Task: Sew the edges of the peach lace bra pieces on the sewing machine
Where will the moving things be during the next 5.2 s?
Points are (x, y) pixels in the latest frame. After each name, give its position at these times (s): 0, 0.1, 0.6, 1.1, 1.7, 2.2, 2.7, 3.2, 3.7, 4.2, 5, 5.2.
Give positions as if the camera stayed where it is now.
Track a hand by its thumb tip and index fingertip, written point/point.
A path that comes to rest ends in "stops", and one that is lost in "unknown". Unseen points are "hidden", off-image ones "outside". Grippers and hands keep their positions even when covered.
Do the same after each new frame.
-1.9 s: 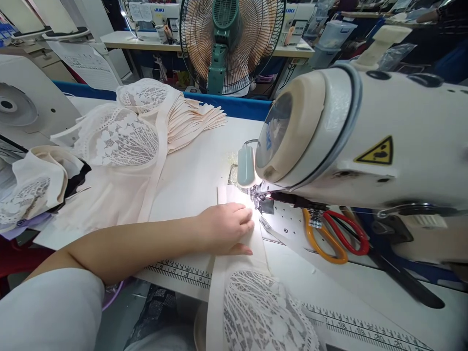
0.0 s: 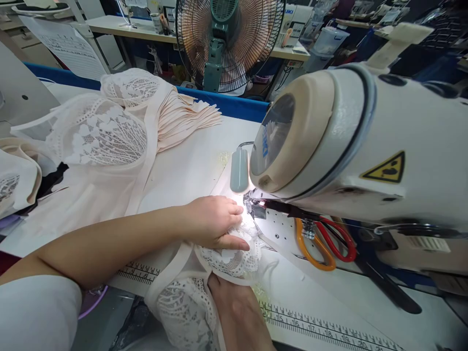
peach lace bra piece: (208, 263) (208, 263) (207, 259) (202, 255) (197, 270) (198, 256) (200, 245) (209, 239) (200, 235) (200, 221) (207, 223) (214, 231)
left hand: (250, 252)/(236, 229) (250, 251)/(237, 228) (250, 252)/(236, 216) (224, 244)/(231, 214) (240, 268)/(240, 235) (240, 242)/(238, 242) (239, 233)/(232, 234) (231, 232)/(224, 240) (228, 216)/(230, 223) (226, 206)/(232, 210) (236, 208)/(217, 206) (224, 207)/(228, 203)
right hand: (244, 304)/(230, 243) (237, 295)/(226, 240) (229, 283)/(210, 241) (216, 303)/(214, 259) (262, 261)/(250, 258) (256, 251)/(246, 249) (254, 242)/(243, 232) (249, 246)/(243, 235) (254, 241)/(245, 226) (254, 242)/(246, 228) (214, 288)/(208, 252) (228, 261)/(226, 271)

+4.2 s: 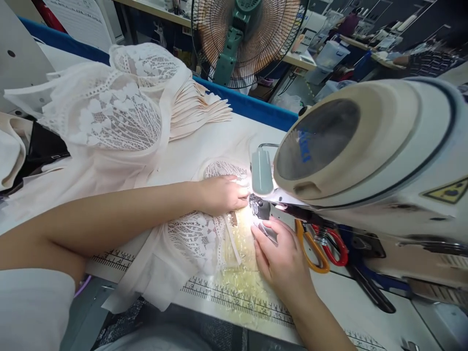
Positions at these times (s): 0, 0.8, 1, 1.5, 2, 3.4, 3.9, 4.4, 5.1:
peach lace bra piece: (205, 216) (223, 225) (226, 233) (225, 238) (225, 236) (233, 200) (237, 195) (238, 183) (237, 177)
left hand: (234, 204)/(239, 208) (251, 207)/(233, 203) (233, 204)/(237, 201) (235, 212)/(232, 213) (240, 209)/(234, 211) (226, 235)/(236, 193) (224, 213)/(236, 181) unknown
right hand: (260, 241)/(252, 227) (227, 287)/(221, 250) (241, 260)/(235, 269) (241, 260)/(243, 280) (247, 257)/(240, 273) (254, 246)/(248, 225) (247, 239)/(247, 218) (251, 246)/(249, 225) (277, 278)/(250, 261)

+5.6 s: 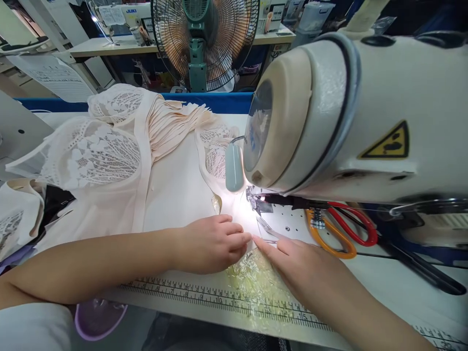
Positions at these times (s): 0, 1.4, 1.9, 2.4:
peach lace bra piece: (219, 171) hidden (225, 129) (220, 146)
peach lace bra piece: (106, 148) (106, 148) (106, 148) (94, 170)
right hand: (292, 262)/(253, 238) (259, 244)/(249, 222) unknown

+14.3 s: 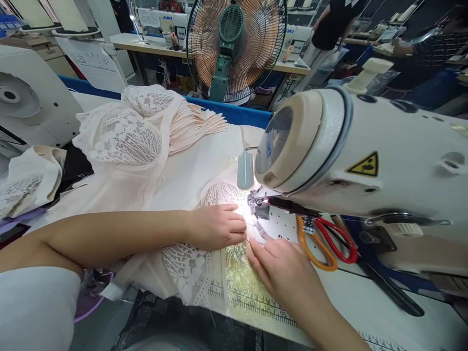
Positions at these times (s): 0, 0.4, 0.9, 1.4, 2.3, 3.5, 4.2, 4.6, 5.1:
peach lace bra piece: (205, 249) (206, 233) (206, 216) (206, 211) (224, 225) (227, 211) (228, 193) (229, 186) (230, 182)
left hand: (240, 240)/(236, 243) (243, 226)/(235, 230) (234, 204)/(240, 212) (232, 210)/(227, 214) (227, 219)/(230, 217) (226, 231)/(227, 206) (221, 213)/(223, 181) (221, 202)/(228, 169) (244, 251)/(240, 242)
right hand: (253, 254)/(250, 244) (249, 243)/(248, 224) (247, 242)/(250, 225) (251, 255)/(249, 251) (248, 248)/(241, 234) (268, 271)/(244, 244) (257, 243)/(244, 216) (262, 253)/(248, 228) (282, 287)/(253, 262)

